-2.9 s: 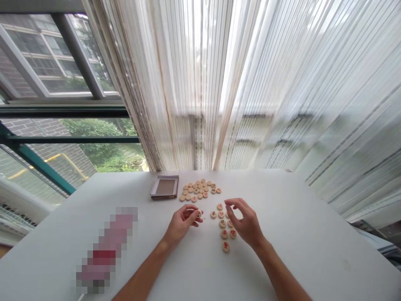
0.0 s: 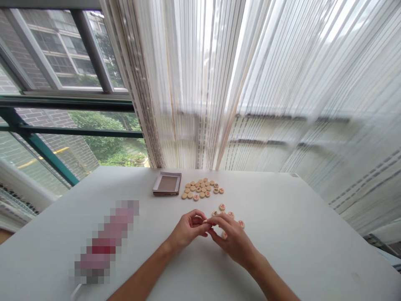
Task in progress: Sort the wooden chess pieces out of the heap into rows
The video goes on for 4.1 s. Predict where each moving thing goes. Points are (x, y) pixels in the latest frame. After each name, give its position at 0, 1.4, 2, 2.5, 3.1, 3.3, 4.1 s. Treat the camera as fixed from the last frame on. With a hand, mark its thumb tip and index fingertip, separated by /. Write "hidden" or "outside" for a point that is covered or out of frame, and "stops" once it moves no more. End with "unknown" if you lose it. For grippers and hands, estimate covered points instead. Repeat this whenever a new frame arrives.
left hand: (210, 225)/(207, 222) (210, 222)/(210, 220) (214, 230)/(213, 221) (212, 228)/(211, 221) (209, 221)/(206, 219) (209, 221)/(208, 220) (212, 227)/(213, 216)
right hand: (212, 230)/(207, 225) (215, 227)/(209, 221) (213, 225)/(213, 223) (220, 213)/(218, 214) (218, 220)/(214, 219) (213, 227)/(210, 226) (215, 220)/(212, 222)

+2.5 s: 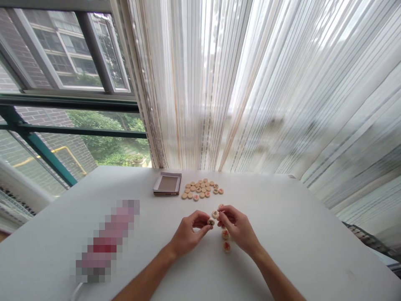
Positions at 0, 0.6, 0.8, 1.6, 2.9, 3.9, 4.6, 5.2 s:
round wooden chess piece with black character: (211, 222) (208, 221) (209, 221) (210, 221) (212, 229) (218, 241) stops
left hand: (213, 227)/(211, 221) (210, 220)/(207, 218) (210, 220)/(209, 220) (213, 226)/(214, 215) (214, 234)/(215, 226) (218, 248)/(220, 239) (218, 252)/(220, 242) (218, 253)/(219, 242)
right hand: (220, 213)/(218, 213) (218, 219)/(215, 218) (213, 226)/(210, 225) (216, 219)/(213, 221) (212, 225)/(215, 227) (231, 209)/(227, 207) (242, 198)/(238, 197) (239, 201)/(234, 197)

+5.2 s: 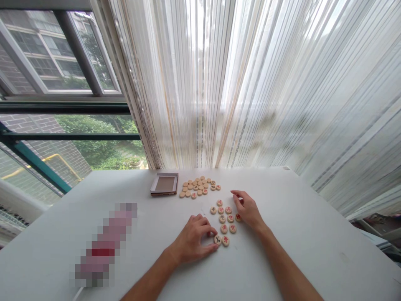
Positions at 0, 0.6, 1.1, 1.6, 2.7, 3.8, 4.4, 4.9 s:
round wooden chess piece with red character: (218, 187) (218, 187) (219, 188) (221, 199) (210, 219) stops
left hand: (217, 247)/(218, 237) (207, 223)/(209, 224) (219, 247)/(220, 241) (213, 228)/(214, 227) (211, 224)/(209, 216) (212, 224)/(212, 216) stops
right hand: (236, 196)/(231, 192) (221, 188)/(221, 184) (219, 189)/(218, 188) (222, 201)/(220, 196) (214, 222)/(207, 211) (217, 219)/(212, 218) stops

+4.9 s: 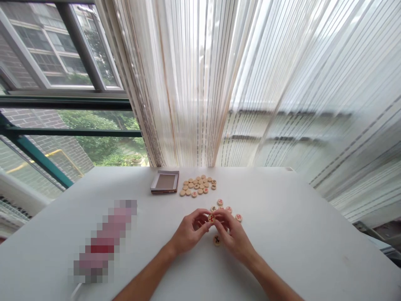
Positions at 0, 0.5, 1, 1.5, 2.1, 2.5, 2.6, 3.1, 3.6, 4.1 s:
right hand: (215, 220)/(212, 216) (216, 219)/(214, 217) (213, 222)/(214, 219) (216, 218)/(215, 222) (227, 211)/(224, 212) (226, 225)/(231, 227) (225, 224)/(232, 227) (223, 217)/(224, 221) (216, 226)/(214, 221) (212, 232)/(213, 228)

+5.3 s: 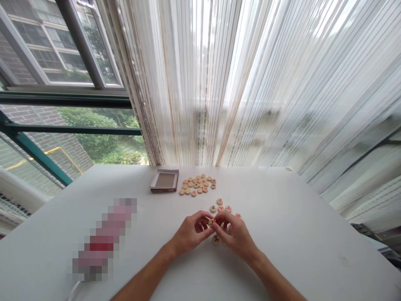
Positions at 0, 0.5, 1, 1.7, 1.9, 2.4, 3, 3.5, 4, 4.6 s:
left hand: (216, 229)/(214, 220) (216, 233)/(214, 225) (215, 227)/(214, 217) (213, 222)/(212, 218) (212, 221)/(212, 219) (211, 223)/(214, 215) (214, 227)/(213, 216) (216, 230)/(212, 220) (216, 231)/(214, 224) (215, 227)/(213, 217)

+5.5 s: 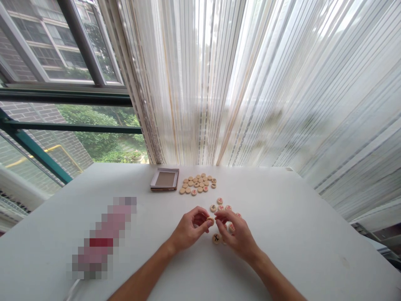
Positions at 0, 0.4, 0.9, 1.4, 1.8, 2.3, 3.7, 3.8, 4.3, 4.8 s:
round wooden chess piece with red character: (211, 221) (208, 223) (212, 247) (213, 251) stops
left hand: (213, 222)/(210, 219) (211, 224)/(210, 221) (216, 253)/(214, 246) (216, 252)/(211, 242) (215, 251)/(211, 244) (216, 250)/(212, 244) (200, 210)/(203, 206) (201, 210)/(205, 203) (197, 194)/(206, 185) (200, 204)/(203, 202)
right hand: (218, 221)/(215, 217) (225, 214)/(221, 210) (227, 212)/(223, 210) (225, 213)/(221, 211) (225, 214)/(221, 211) (225, 214)/(221, 211) (229, 208)/(226, 206) (233, 205)/(230, 203) (245, 197)/(241, 198) (235, 201)/(233, 204)

